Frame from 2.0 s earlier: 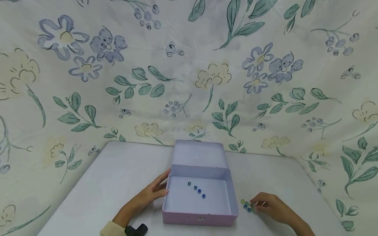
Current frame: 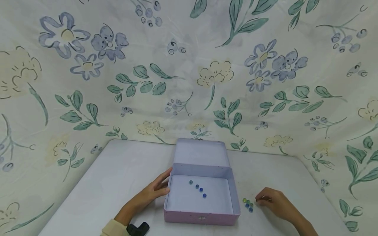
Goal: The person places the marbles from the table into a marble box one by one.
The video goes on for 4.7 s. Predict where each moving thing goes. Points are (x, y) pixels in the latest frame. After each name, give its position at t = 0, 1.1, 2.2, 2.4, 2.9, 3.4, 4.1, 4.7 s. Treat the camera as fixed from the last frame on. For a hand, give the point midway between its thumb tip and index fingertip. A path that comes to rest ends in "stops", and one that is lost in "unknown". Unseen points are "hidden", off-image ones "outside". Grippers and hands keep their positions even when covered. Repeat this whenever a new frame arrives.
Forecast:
brown marble: (257, 201) (239, 180) (202, 175) (196, 179) (193, 186) (194, 190) (195, 190) (198, 190)
right hand: (245, 200) (227, 179) (192, 176) (188, 179) (184, 185) (184, 189) (184, 190) (185, 186)

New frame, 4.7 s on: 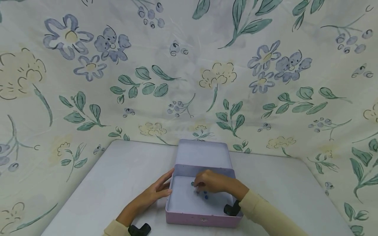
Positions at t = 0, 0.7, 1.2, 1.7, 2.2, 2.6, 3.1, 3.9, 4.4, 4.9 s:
right hand: (186, 188) (197, 186) (223, 183) (246, 190) (249, 198) (245, 204) (242, 206) (240, 201) stops

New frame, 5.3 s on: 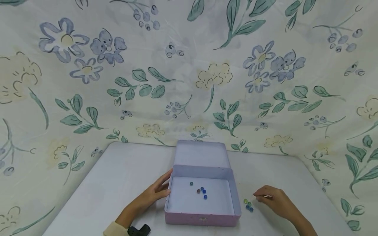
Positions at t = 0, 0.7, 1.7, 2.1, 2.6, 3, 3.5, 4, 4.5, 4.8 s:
teal marble: (256, 197) (245, 182) (212, 172) (200, 176) (195, 182) (195, 186) (195, 190) (196, 191) (198, 189) (198, 189)
right hand: (245, 196) (234, 181) (203, 174) (191, 177) (185, 183) (185, 186) (186, 191) (186, 192) (188, 181) (201, 172)

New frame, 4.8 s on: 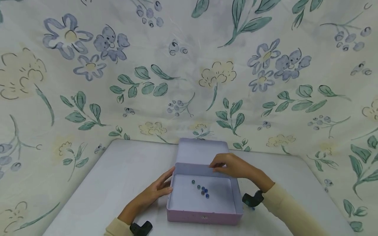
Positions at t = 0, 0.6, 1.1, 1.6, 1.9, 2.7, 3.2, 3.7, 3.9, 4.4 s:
yellow-green marble: hidden (247, 200) (247, 200) (247, 200) (246, 200) (246, 200) (246, 199) (247, 189) (245, 183) (232, 176)
right hand: (202, 170) (229, 173) (239, 185) (236, 197) (236, 200) (234, 199) (235, 197) (236, 189) (234, 184) (222, 177)

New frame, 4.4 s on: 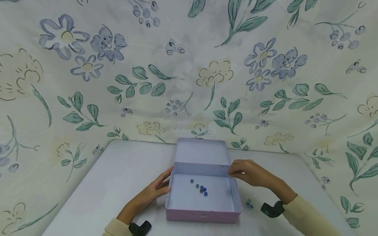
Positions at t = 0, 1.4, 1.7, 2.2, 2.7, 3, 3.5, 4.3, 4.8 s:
yellow-green marble: (230, 175) (198, 177) (196, 181) (194, 186) (193, 192) (193, 192) (193, 191) (195, 188) (195, 188)
right hand: (220, 176) (188, 178) (186, 181) (184, 186) (183, 192) (182, 193) (182, 192) (200, 173) (224, 177)

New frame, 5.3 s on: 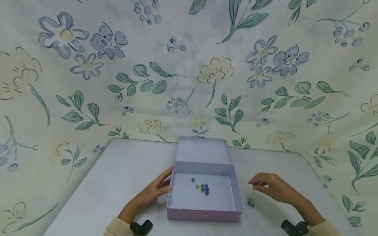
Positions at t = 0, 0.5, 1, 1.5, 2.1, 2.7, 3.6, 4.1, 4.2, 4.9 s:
green marble: (250, 199) (250, 199) (249, 199) (249, 199) (249, 198) (248, 186) (214, 172) (203, 173) (203, 174) (199, 177)
right hand: (240, 186) (239, 194) (238, 199) (238, 200) (238, 199) (238, 187) (204, 173) (194, 174) (192, 174) (189, 177)

